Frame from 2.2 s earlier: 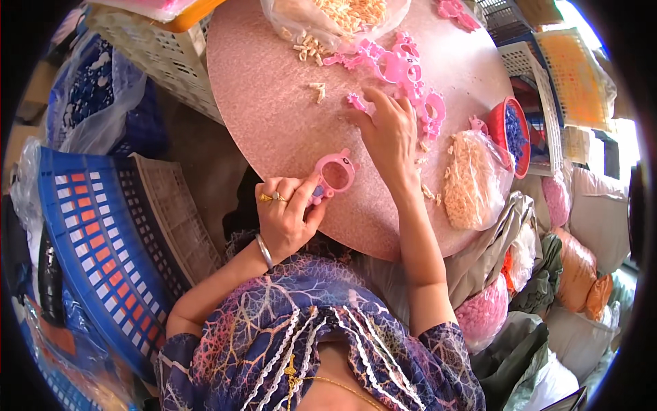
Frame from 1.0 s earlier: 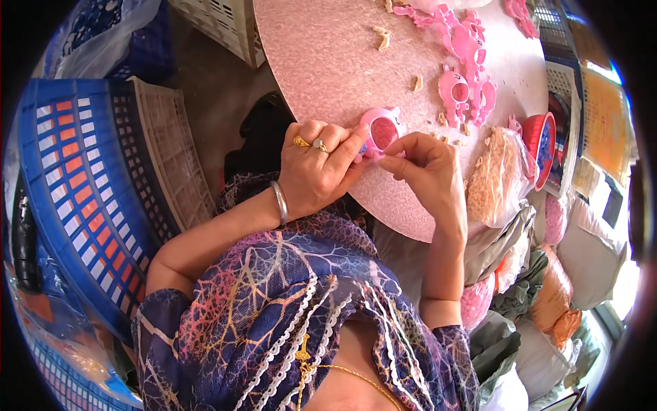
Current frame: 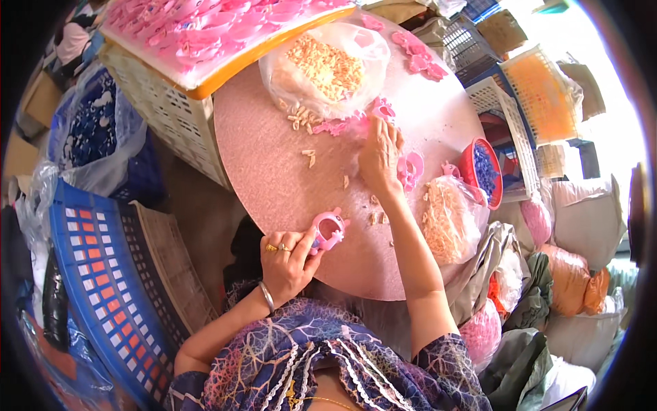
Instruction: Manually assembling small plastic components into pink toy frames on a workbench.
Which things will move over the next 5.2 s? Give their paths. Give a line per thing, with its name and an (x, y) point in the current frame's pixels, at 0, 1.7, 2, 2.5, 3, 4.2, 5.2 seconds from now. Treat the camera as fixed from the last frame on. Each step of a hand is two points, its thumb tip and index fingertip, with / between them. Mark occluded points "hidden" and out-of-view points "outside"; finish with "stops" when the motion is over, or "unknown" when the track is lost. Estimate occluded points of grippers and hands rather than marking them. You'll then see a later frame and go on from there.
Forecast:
pink bear-shaped toy frame: (327, 230) (326, 234) (327, 233) (329, 235) (328, 231) (259, 135) hidden
pink toy face cover: (384, 110) (325, 227) (324, 227) (324, 227) (327, 224) hidden hidden
left hand: (317, 251)/(314, 228) (322, 250)/(317, 230) (322, 252)/(318, 229) (323, 253)/(317, 231) (326, 254)/(312, 229) (228, 155)/(247, 153) outside
right hand: (366, 137)/(370, 115) (325, 231)/(329, 216) (324, 231)/(332, 221) (327, 231)/(333, 227) (327, 201)/(323, 175) (350, 207)/(347, 202) (339, 214)/(334, 206)

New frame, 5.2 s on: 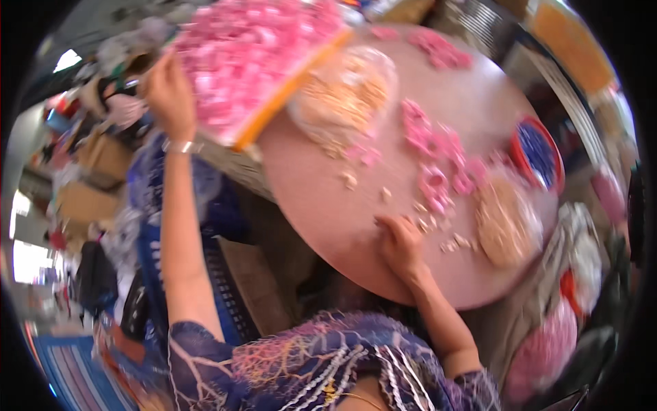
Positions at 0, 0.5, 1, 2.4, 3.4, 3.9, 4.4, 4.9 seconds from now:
pink bear-shaped toy frame: (434, 187) (434, 187) (363, 226) (368, 221) (370, 217) (372, 216) (377, 214) (377, 213)
handful of small blue gears: hidden hidden hidden hidden hidden hidden (444, 184) (430, 193)
left hand: (178, 59)/(174, 54) (361, 244)/(361, 232) (371, 245)/(359, 209) (365, 247)/(356, 221) (365, 244)/(355, 220) (367, 244)/(355, 219) (372, 242)/(360, 216) (374, 242)/(359, 216)
right hand: (386, 227)/(379, 220) (413, 192)/(447, 161) (375, 226)/(379, 204) (459, 210)/(460, 203) (517, 145)/(512, 134) (529, 133)/(527, 149) (449, 153)/(451, 158) (451, 153)/(442, 151)

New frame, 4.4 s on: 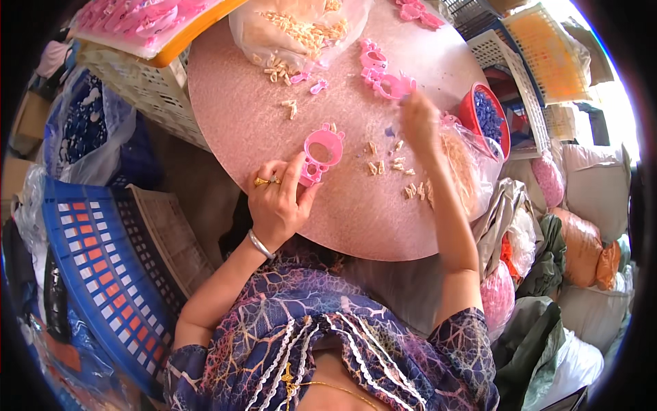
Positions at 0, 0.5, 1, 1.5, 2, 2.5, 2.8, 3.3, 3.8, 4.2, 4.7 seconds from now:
pink bear-shaped toy frame: (320, 153) (321, 152) (320, 154) (315, 144) (318, 149) (321, 155) (322, 155) (321, 157) (322, 156) (304, 155) (299, 151)
handful of small blue gears: (391, 132) (381, 137) (372, 129) stops
small blue gear: hidden hidden hidden hidden (377, 145) (313, 171) (311, 172) (309, 174) (309, 172) (297, 172) (293, 166)
left hand: (313, 184)/(304, 153) (315, 184)/(302, 153) (311, 182)/(302, 152) (309, 174)/(296, 143) (311, 177)/(295, 141) (314, 186)/(292, 149) (313, 187)/(293, 160) (308, 190)/(291, 163) (304, 190)/(291, 164) (298, 185)/(277, 155) (296, 179)/(278, 148)
right hand: (403, 102)/(403, 107) (411, 100)/(399, 97) (426, 110)/(397, 104) (390, 138)/(389, 130) (373, 152)/(375, 139) (321, 181)/(324, 156) (320, 182)/(325, 168) (319, 178)/(339, 150) (315, 174)/(349, 126) (436, 143)/(440, 133) (410, 137)/(414, 125)

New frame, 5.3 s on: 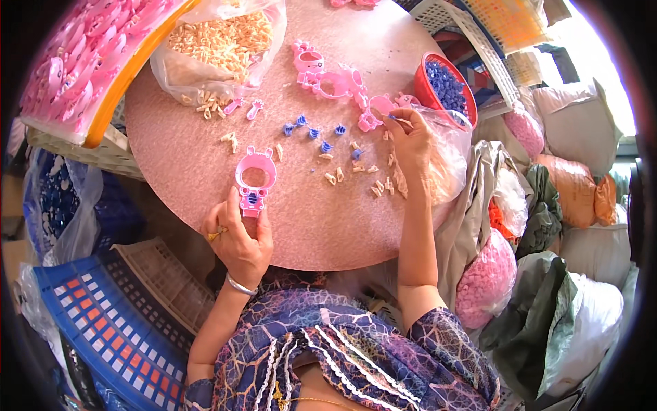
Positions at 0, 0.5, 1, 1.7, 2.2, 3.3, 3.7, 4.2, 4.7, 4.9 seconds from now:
pink bear-shaped toy frame: (255, 179) (255, 178) (256, 179) (255, 179) (256, 179) (256, 178) (257, 179) (251, 177) (238, 171) (237, 169)
pink bear-shaped toy frame: (327, 84) (327, 84) (327, 84) (327, 84) (327, 84) (327, 84) (327, 84) (326, 82) (320, 137) (300, 190)
small blue gear: (253, 198) (253, 198) (254, 198) (253, 198) (254, 199) (254, 198) (256, 200) (248, 197) (238, 192) (237, 190)
small blue gear: (392, 116) (370, 119) (370, 120) (374, 128) (377, 122) stops
left hand: (259, 208)/(232, 187) (261, 210)/(233, 187) (261, 210)/(233, 186) (260, 209)/(234, 187) (261, 209)/(235, 187) (262, 206)/(236, 185) (263, 207)/(239, 188) (257, 204)/(233, 183) (245, 202)/(221, 178) (259, 204)/(228, 187)
right hand: (383, 121)/(388, 105) (368, 123)/(375, 116) (379, 121)/(376, 108) (376, 123)/(375, 115) (380, 118)/(384, 111) (379, 107)/(384, 96) (357, 106)/(358, 100) (341, 92)/(341, 85) (332, 159)/(336, 152) (311, 207)/(311, 193)

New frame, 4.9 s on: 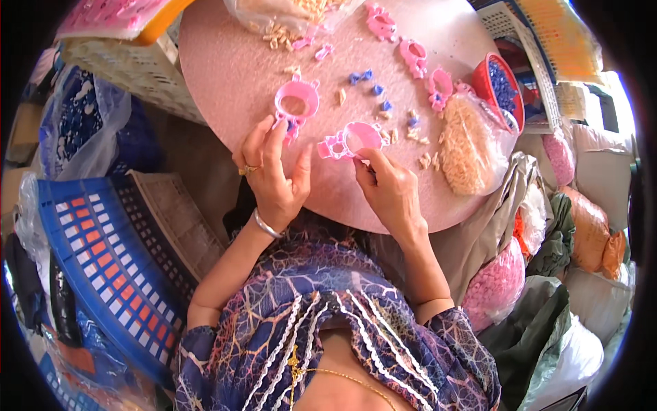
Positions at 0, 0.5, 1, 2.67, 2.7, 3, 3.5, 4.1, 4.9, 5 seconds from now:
pink bear-shaped toy frame: (355, 142) (347, 153) (349, 153) (348, 158) (349, 158) (363, 169) stops
pink bear-shaped toy frame: (414, 57) (414, 57) (414, 57) (414, 57) (414, 57) (414, 57) (414, 57) (411, 52) (350, 105) (361, 105)
small blue gear: hidden (355, 160) (338, 157) (330, 168) (332, 168) (343, 176) stops
left hand: (308, 146)/(284, 119) (333, 172)/(323, 138) (330, 173)/(324, 146) (339, 180)/(323, 147) (339, 180)/(322, 146) (350, 207)/(337, 154) (342, 200)/(325, 163) (340, 190)/(321, 155) (325, 155)/(299, 122) (327, 154)/(304, 121)
right hand: (359, 163)/(363, 149) (353, 167)/(354, 147) (334, 167)/(347, 153) (367, 149)/(369, 114) (378, 141)/(383, 109) (399, 124)/(401, 109) (411, 89)/(409, 80) (400, 66)/(415, 56) (375, 91)/(374, 93) (375, 79)/(375, 68)

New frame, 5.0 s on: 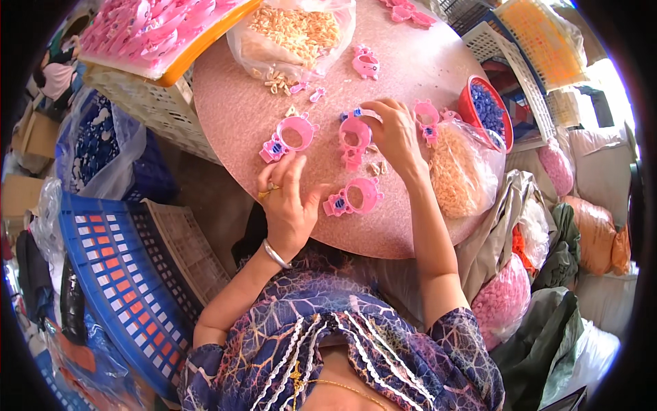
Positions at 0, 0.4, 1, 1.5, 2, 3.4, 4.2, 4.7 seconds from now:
pink bear-shaped toy frame: (354, 140) (347, 132) (346, 125) (331, 128) (336, 140) (353, 125) (337, 137) (343, 140)
pink toy face cover: (366, 64) (366, 64) (366, 64) (366, 64) (366, 64) (366, 64) (355, 63) (367, 130)
small blue gear: hidden hidden (367, 123) (356, 116) (335, 142) (340, 140) (326, 151) (337, 151)
left hand: (324, 184)/(302, 155) (344, 166)/(325, 134) (340, 147)/(330, 112) (321, 148)/(306, 110) (334, 152)/(326, 113) (346, 152)/(331, 112) (331, 163)/(319, 132) (343, 163)/(314, 110)
right hand: (365, 114)/(364, 105) (360, 107)/(357, 101) (374, 119)/(374, 110) (358, 122)/(357, 102) (344, 147)/(339, 116) (358, 126)/(373, 77) (354, 80)/(364, 57) (381, 124)/(361, 129)

